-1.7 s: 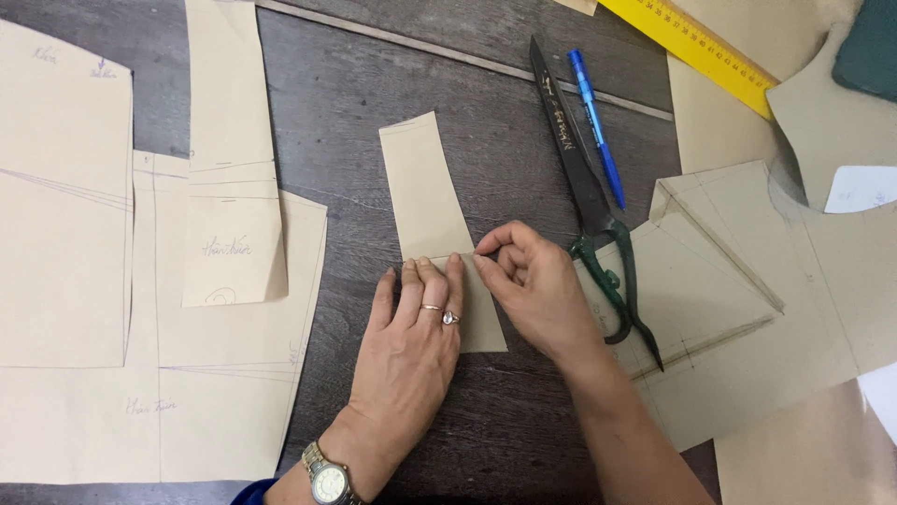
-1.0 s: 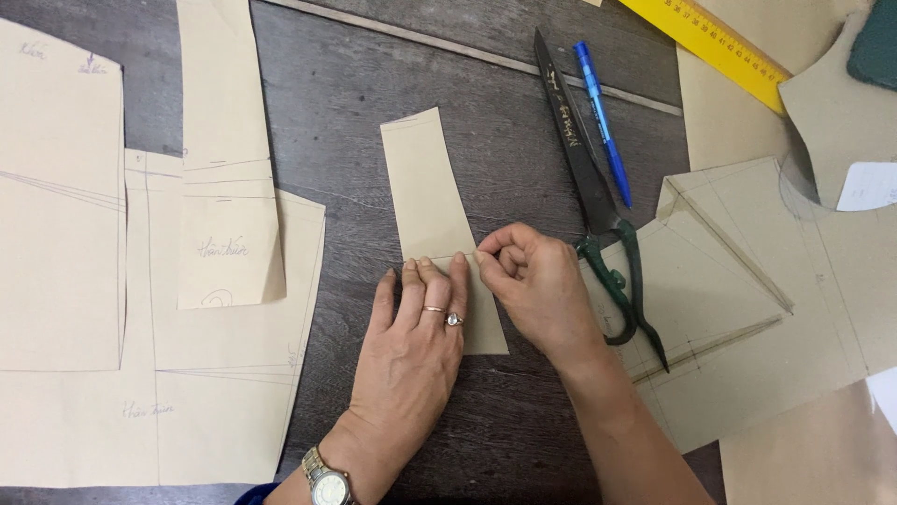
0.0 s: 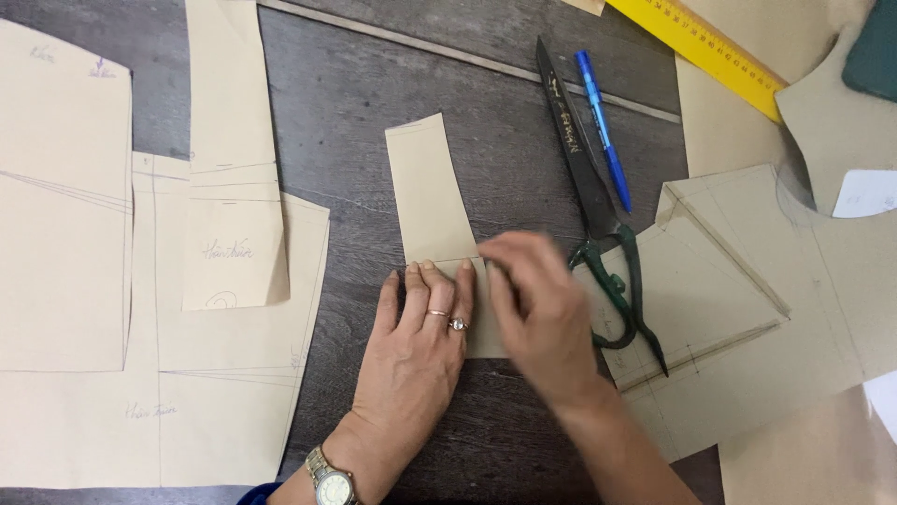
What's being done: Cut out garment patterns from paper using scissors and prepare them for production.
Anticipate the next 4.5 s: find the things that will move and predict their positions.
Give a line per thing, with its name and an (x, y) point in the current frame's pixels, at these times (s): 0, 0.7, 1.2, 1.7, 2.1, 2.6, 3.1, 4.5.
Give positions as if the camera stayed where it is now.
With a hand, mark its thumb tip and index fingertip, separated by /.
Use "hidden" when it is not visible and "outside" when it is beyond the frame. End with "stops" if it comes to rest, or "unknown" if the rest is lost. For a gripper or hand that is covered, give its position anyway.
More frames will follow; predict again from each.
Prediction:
narrow tan paper pattern strip with a crease: (443, 234) (438, 237) (443, 240) (451, 254) (454, 279) (485, 343) (490, 357) (457, 350)
left hand: (454, 327)/(464, 264) (418, 333)/(429, 268) (415, 326)/(437, 263) (413, 326)/(442, 271) (446, 319)/(423, 281) (468, 369)/(447, 352) (434, 384)/(433, 378) (436, 384)/(427, 376)
right hand: (487, 272)/(480, 252) (475, 296)/(459, 266) (498, 286)/(493, 262) (481, 265)/(488, 257) (487, 310)/(493, 300) (488, 376)/(486, 358) (495, 381)/(490, 369) (500, 414)/(485, 406)

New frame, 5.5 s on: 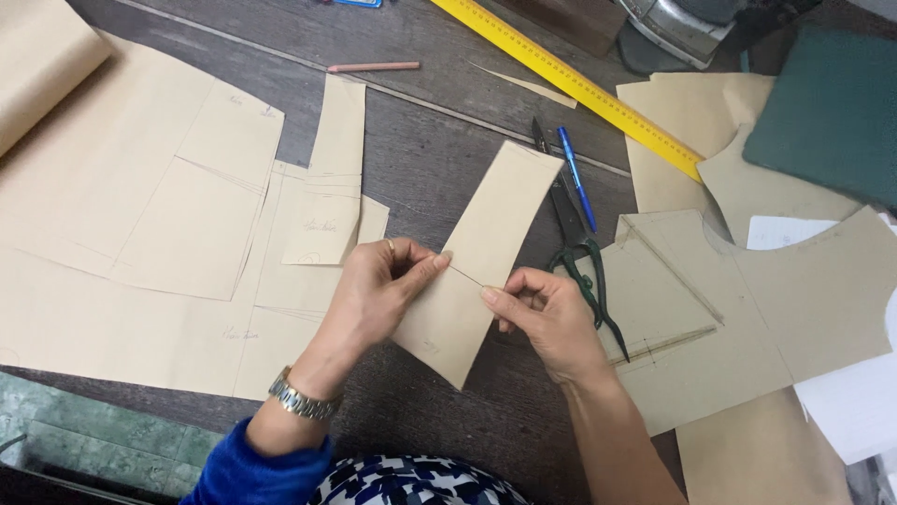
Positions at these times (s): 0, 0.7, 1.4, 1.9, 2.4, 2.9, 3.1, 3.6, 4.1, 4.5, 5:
narrow tan paper pattern strip with a crease: (479, 258) (459, 252) (463, 252) (462, 255) (462, 255) (462, 255) (462, 255) (462, 255) (462, 255) (456, 259) (453, 273)
tan paper pattern strip with handwriting and circle mark: (334, 173) (334, 173) (334, 173) (334, 173) (334, 173) (334, 173) (334, 173) (334, 173) (334, 173) (335, 172) (333, 213)
left hand: (445, 256)/(439, 273) (429, 257)/(438, 250) (433, 304)/(467, 274) (437, 308)/(467, 279) (458, 272)/(448, 248) (446, 241)/(422, 213) (446, 241)/(422, 214) (444, 241)/(421, 217) (353, 203)/(298, 169) (331, 201)/(310, 188) (341, 240)/(335, 235)
right hand: (487, 296)/(490, 300) (462, 274)/(459, 283) (497, 275)/(488, 275) (485, 275)/(450, 254) (508, 304)/(472, 281) (507, 306)/(472, 283) (505, 302)/(474, 283) (492, 291)/(461, 271) (475, 273)/(461, 260) (457, 308)/(456, 273) (486, 232)/(472, 212)

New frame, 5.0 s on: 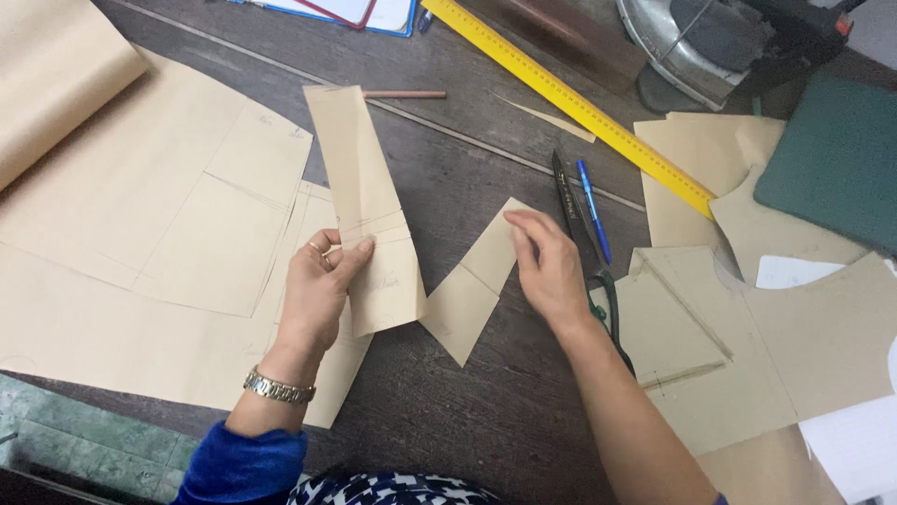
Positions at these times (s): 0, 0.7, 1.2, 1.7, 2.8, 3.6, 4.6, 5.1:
narrow tan paper pattern strip with a crease: (481, 279) (566, 228) stops
tan paper pattern strip with handwriting and circle mark: (369, 215) (411, 247) (462, 250) (495, 258) (499, 262) (502, 272) (500, 281) (505, 287)
left hand: (373, 242)/(365, 237) (404, 268)/(405, 265) (447, 268)/(448, 268) (470, 292)/(449, 247) (496, 309)/(494, 259) (491, 306)/(488, 267) (494, 306)/(495, 282) (498, 306)/(500, 294)
right hand: (511, 240)/(499, 220) (494, 273)/(479, 254) (528, 274)/(512, 272) (514, 287)/(528, 247) (524, 290)/(530, 253) (519, 295)/(519, 262) (516, 306)/(516, 278) (517, 309)/(515, 285)

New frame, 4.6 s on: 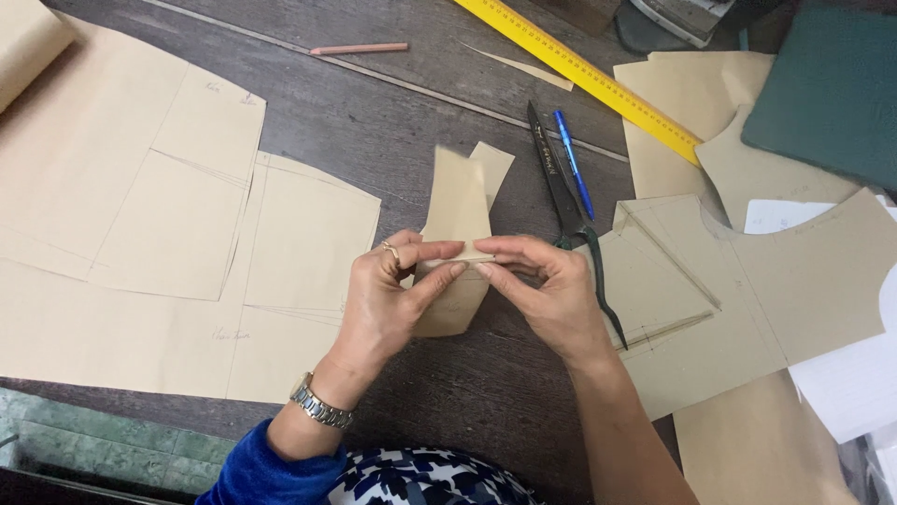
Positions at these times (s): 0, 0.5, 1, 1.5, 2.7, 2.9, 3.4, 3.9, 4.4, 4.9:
tan paper pattern strip with handwriting and circle mark: (457, 244) (460, 250) (461, 253) (458, 281) (465, 282) (464, 290) (451, 303) (469, 302) (476, 274) (453, 190)
left hand: (459, 272)/(458, 247) (462, 272)/(463, 259) (463, 273)/(466, 261) (458, 278)/(452, 264) (446, 272)/(441, 249) (457, 278)/(458, 271) (439, 270)/(439, 262) (447, 263)/(447, 262) (435, 250)/(434, 244) (429, 249)/(405, 238)
right hand: (480, 271)/(479, 241) (480, 273)/(477, 248) (478, 271)/(479, 255) (487, 270)/(485, 259) (492, 272)/(492, 259) (482, 274)/(483, 261) (511, 249)/(510, 246) (492, 251)/(484, 251) (513, 229)/(514, 213) (478, 253)/(486, 236)

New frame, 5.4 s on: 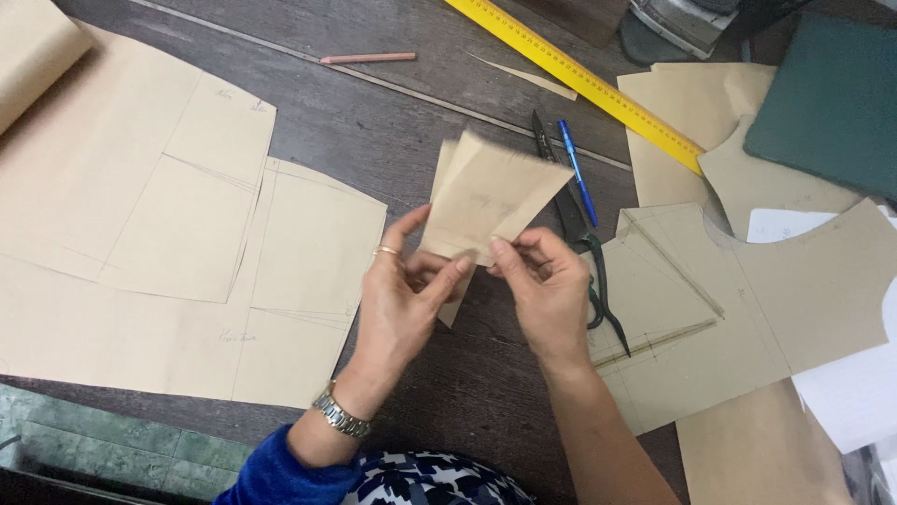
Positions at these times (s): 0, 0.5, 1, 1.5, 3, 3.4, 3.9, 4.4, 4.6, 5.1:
tan paper pattern strip with handwriting and circle mark: (486, 201) (477, 223) (475, 214) (478, 210) (458, 263) (462, 263) (477, 261) (482, 263) stops
left hand: (467, 264)/(423, 206) (460, 281)/(461, 241) (462, 281)/(462, 251) (464, 285)/(464, 268) (438, 260)/(433, 254) (449, 267)/(442, 258) (460, 274)/(450, 264) stops
right hand: (491, 245)/(495, 238) (506, 243)/(521, 208) (502, 279)/(512, 236) (518, 280)/(526, 254) (505, 280)/(514, 240) (499, 283)/(502, 258) (501, 279)/(507, 272) stops

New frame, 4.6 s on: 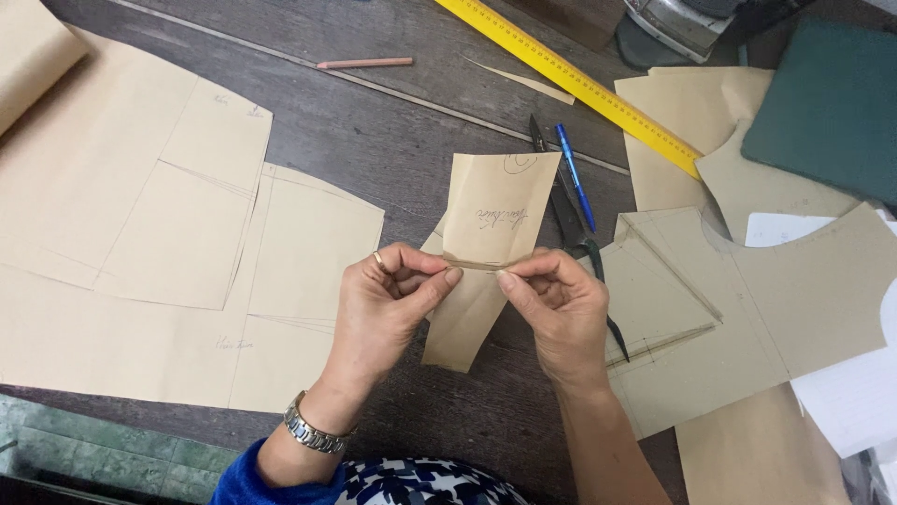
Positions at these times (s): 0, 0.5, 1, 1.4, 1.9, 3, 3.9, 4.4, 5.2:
left hand: (459, 279)/(446, 269) (461, 276)/(449, 267) (460, 279)/(438, 258) (461, 279)/(436, 261) (462, 277)/(436, 261) (452, 271)/(423, 270) (449, 274)/(421, 274) (453, 275)/(456, 262) (471, 280)/(453, 265)

